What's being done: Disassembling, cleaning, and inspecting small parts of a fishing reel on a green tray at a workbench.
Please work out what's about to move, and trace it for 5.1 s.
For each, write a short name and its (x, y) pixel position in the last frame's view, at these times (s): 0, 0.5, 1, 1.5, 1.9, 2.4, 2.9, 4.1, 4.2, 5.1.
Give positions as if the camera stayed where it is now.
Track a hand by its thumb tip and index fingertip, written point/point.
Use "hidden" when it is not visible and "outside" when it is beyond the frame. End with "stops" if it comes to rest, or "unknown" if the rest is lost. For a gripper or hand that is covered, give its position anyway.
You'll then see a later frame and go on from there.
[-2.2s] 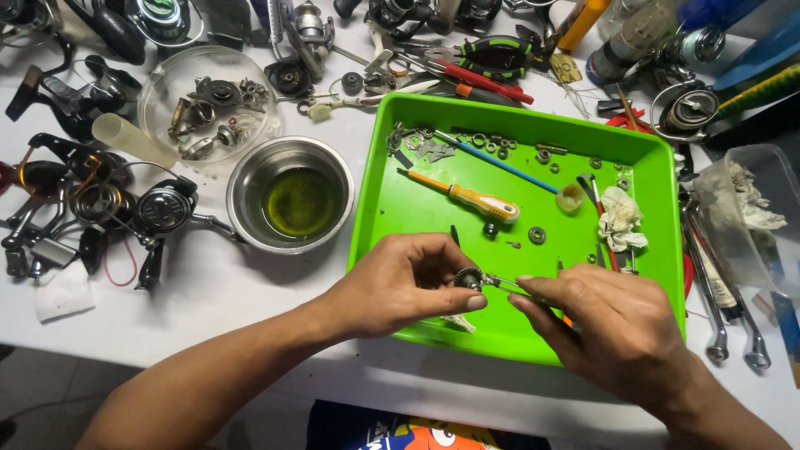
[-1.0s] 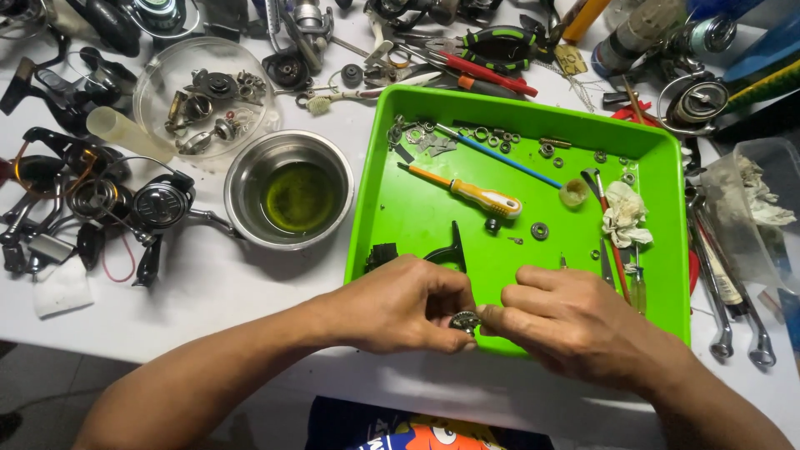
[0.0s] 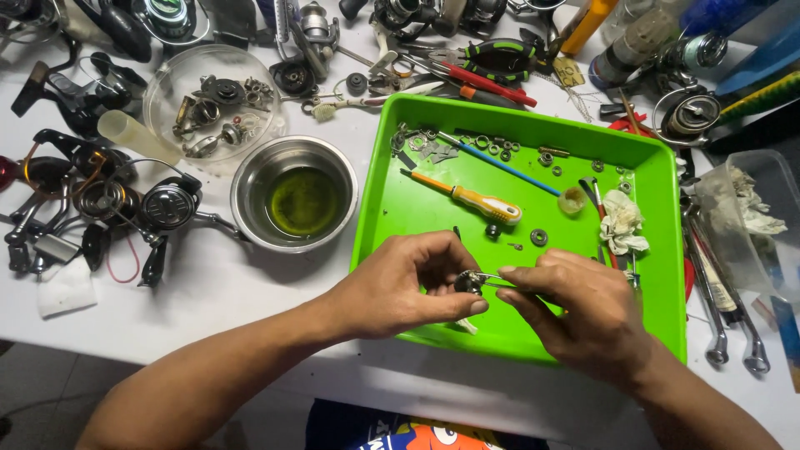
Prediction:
round metal reel gear: (468, 283) (470, 287) (469, 288) (466, 299) (473, 297) (480, 293) (472, 284) (469, 269) (470, 270) (464, 290)
metal tweezers: (500, 280) (506, 273) (507, 286) (490, 296) (518, 301) (502, 293) (508, 286) (540, 262) (543, 262) (521, 283)
small dirty tissue wad: (476, 278) (480, 268) (487, 286) (475, 296) (494, 305) (487, 297) (484, 287) (516, 254) (522, 255) (499, 273)
left hand: (484, 309)/(472, 286) (481, 312)/(460, 295) (483, 312)/(476, 293) (479, 323)/(467, 312) (479, 324)/(479, 298) (482, 316)/(487, 288) (481, 309)/(475, 278) (472, 294)/(483, 231) (469, 287)/(484, 229) (479, 295)/(487, 238)
right hand: (502, 295)/(505, 277) (505, 287)/(507, 268) (511, 298)/(512, 279) (506, 305)/(496, 291) (524, 310)/(513, 296) (504, 303)/(502, 289) (508, 296)/(506, 280) (542, 277)/(548, 255) (550, 275)/(550, 256) (484, 308)/(501, 280)

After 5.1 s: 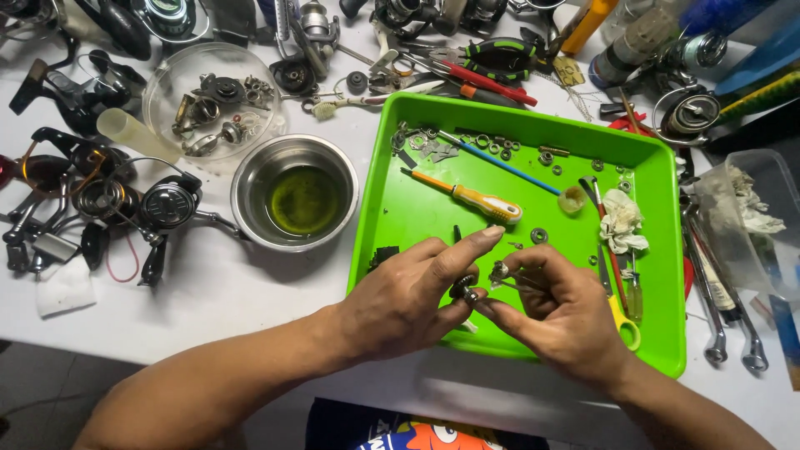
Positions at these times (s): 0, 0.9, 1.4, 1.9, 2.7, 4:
round metal reel gear: (464, 289) (511, 261) (514, 260) (542, 247) (734, 190) outside
metal tweezers: (520, 281) (554, 250) (557, 246) (589, 234) outside hidden
small dirty tissue wad: (499, 271) (538, 231) (539, 224) (575, 209) outside hidden
clear plastic tub of used tissues: (749, 219) (749, 219) (749, 219) (749, 219) (749, 219) (719, 188)
left hand: (479, 294)/(487, 236) (449, 236)/(475, 230) (475, 266)/(467, 266) (466, 258)/(490, 258) (553, 255)/(542, 231) (795, 218)/(779, 217)
right hand: (483, 307)/(500, 278) (527, 271)/(520, 253) (534, 265)/(522, 254) (564, 257)/(556, 244) (766, 206)/(734, 204) outside

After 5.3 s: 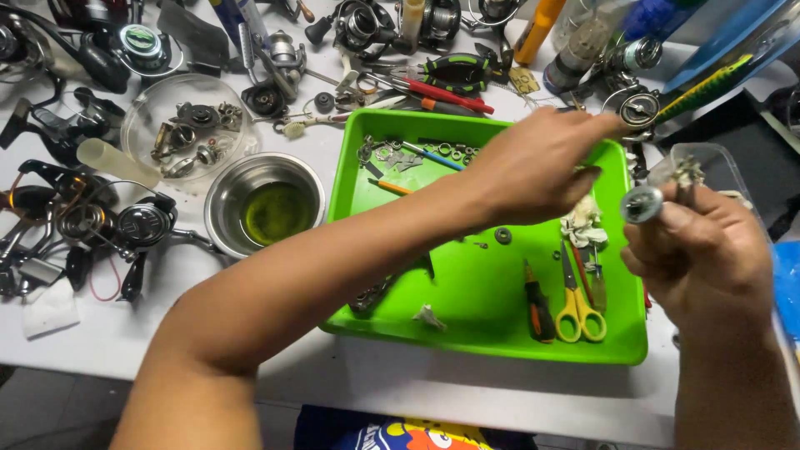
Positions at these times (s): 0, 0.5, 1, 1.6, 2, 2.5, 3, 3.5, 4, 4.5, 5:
round metal reel gear: (641, 204) (481, 262) (470, 268) (467, 278) (460, 286) (458, 289) (460, 295) (459, 287) (451, 273) (444, 273) (444, 268)
metal tweezers: (685, 193) (509, 245) (505, 255) (501, 266) (504, 283) (514, 282) (489, 282) (487, 282) (494, 281) (485, 288) (477, 279)
small dirty tissue wad: (686, 170) (497, 231) (493, 243) (488, 254) (488, 271) (495, 272) (469, 285) (466, 282) (474, 279) (463, 284) (460, 271)
left hand: (590, 172)/(617, 136) (458, 271)/(469, 240) (458, 280)/(465, 250) (464, 296)/(462, 263) (466, 315)/(461, 279) (464, 322)/(455, 286) (462, 328)/(454, 294) (459, 311)/(453, 288) (455, 302)/(444, 275) (462, 306)/(430, 274) (461, 295)/(433, 270)
right hand: (664, 215)/(654, 209) (497, 263)/(479, 259) (487, 265)/(481, 276) (483, 277)/(487, 294) (483, 291)/(503, 305) (512, 293)/(502, 276) (490, 296)/(485, 279) (488, 294)/(483, 277) (494, 292)/(489, 277) (484, 300)/(482, 287) (480, 294)/(479, 277)

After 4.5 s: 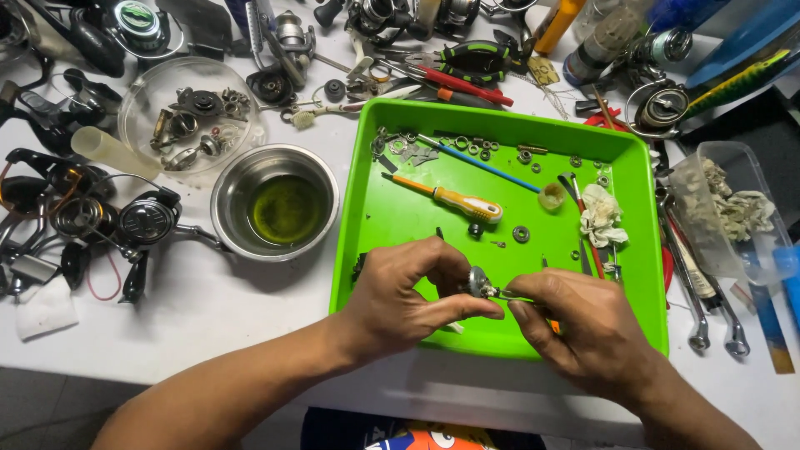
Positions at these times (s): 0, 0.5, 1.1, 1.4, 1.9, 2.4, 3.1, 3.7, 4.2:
round metal reel gear: (478, 283) (477, 277) (482, 278) (478, 271) (477, 261) (487, 286) (459, 239) (445, 228) (437, 222)
metal tweezers: (515, 296) (506, 286) (509, 284) (524, 264) (527, 274) (514, 285) (596, 234) (745, 198) hidden
small dirty tissue wad: (491, 291) (489, 277) (490, 274) (508, 253) (511, 265) (497, 277) (583, 224) (728, 195) hidden
left hand: (496, 317)/(463, 283) (495, 306)/(465, 279) (499, 307)/(469, 277) (491, 306)/(473, 272) (469, 271)/(479, 260) (487, 310)/(485, 287) (456, 256)/(457, 233) (437, 237)/(450, 226) (430, 230)/(446, 222)
right hand: (515, 309)/(512, 295) (510, 303)/(508, 284) (514, 297)/(508, 288) (529, 277)/(524, 273) (536, 283)/(518, 283) (518, 296)/(514, 287) (607, 250)/(594, 232) (745, 204)/(756, 200) (753, 189)/(761, 189)

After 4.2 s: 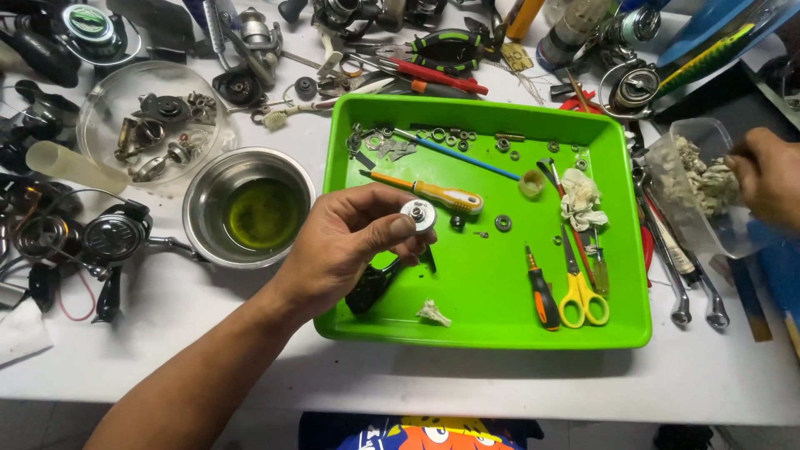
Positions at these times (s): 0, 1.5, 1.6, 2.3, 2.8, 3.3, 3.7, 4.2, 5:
round metal reel gear: (418, 215) (393, 191) (393, 192) (333, 161) (331, 161) (321, 156) (320, 156) (317, 154) (348, 172)
metal tweezers: hidden (436, 277) (444, 269) hidden hidden (379, 148) (385, 145) (383, 143) (469, 159)
small dirty tissue wad: hidden (423, 279) (431, 269) hidden hidden hidden (371, 142) (369, 141) (453, 156)
left hand: (410, 224)/(426, 214) (407, 208)/(401, 193) (408, 209)/(399, 194) (350, 183)/(340, 159) (348, 181)/(338, 158) (338, 178)/(326, 153) (338, 177)/(330, 151) (338, 175)/(326, 149) (365, 191)/(360, 169)
right hand: (729, 162)/(737, 161) (436, 285)/(431, 266) (434, 281)/(431, 276) (353, 190)/(373, 189) (359, 178)/(368, 181) (362, 173)/(363, 149) (379, 163)/(373, 165) (383, 153)/(373, 152) (451, 180)/(452, 153)

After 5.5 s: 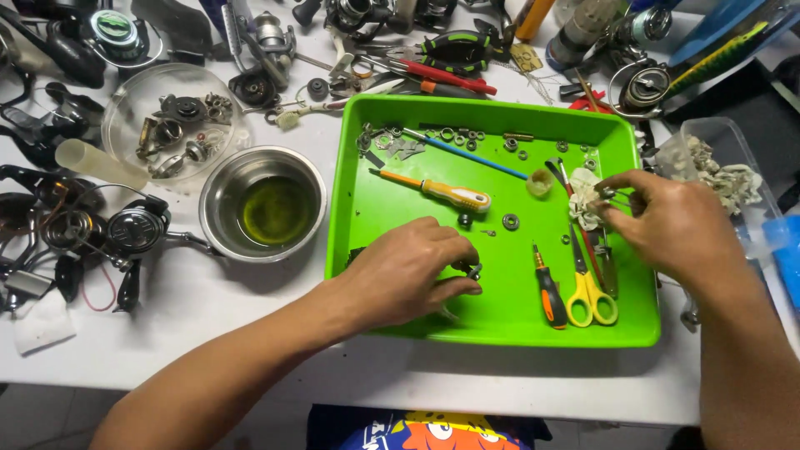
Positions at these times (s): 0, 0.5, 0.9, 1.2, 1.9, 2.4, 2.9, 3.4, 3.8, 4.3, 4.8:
round metal reel gear: (470, 269) (482, 280) (492, 289) stops
metal tweezers: (621, 199) (616, 203) (571, 259) (565, 259) (536, 279) (552, 257) (715, 170) (736, 169) (732, 172) (681, 186) (603, 208)
small dirty tissue wad: (605, 194) (598, 198) (558, 256) (550, 257) (522, 273) (534, 256) (697, 159) hidden hidden hidden hidden
twisted white tissue scrap: (446, 314) (448, 315) (449, 316) (476, 292) (498, 286) (486, 248) (439, 213) (451, 222) (457, 230) (468, 225) (488, 227)
left hand: (475, 291)/(465, 264) (481, 267)/(488, 256) (435, 300)/(423, 300) (455, 302)/(456, 300) (490, 292)/(502, 265) (470, 262)/(471, 258) (443, 228)/(432, 228) (450, 236)/(440, 236) (456, 243)/(448, 243) (467, 240)/(457, 238) (488, 242)/(478, 240)
right hand: (593, 211)/(604, 190) (595, 218)/(599, 190) (538, 278)/(531, 263) (521, 283)/(513, 269) (505, 292)/(494, 288) (536, 288)/(527, 249) (698, 172)/(702, 170) (732, 165)/(737, 167) (703, 184)/(719, 166) (733, 175)/(746, 136) (596, 229)/(598, 204)

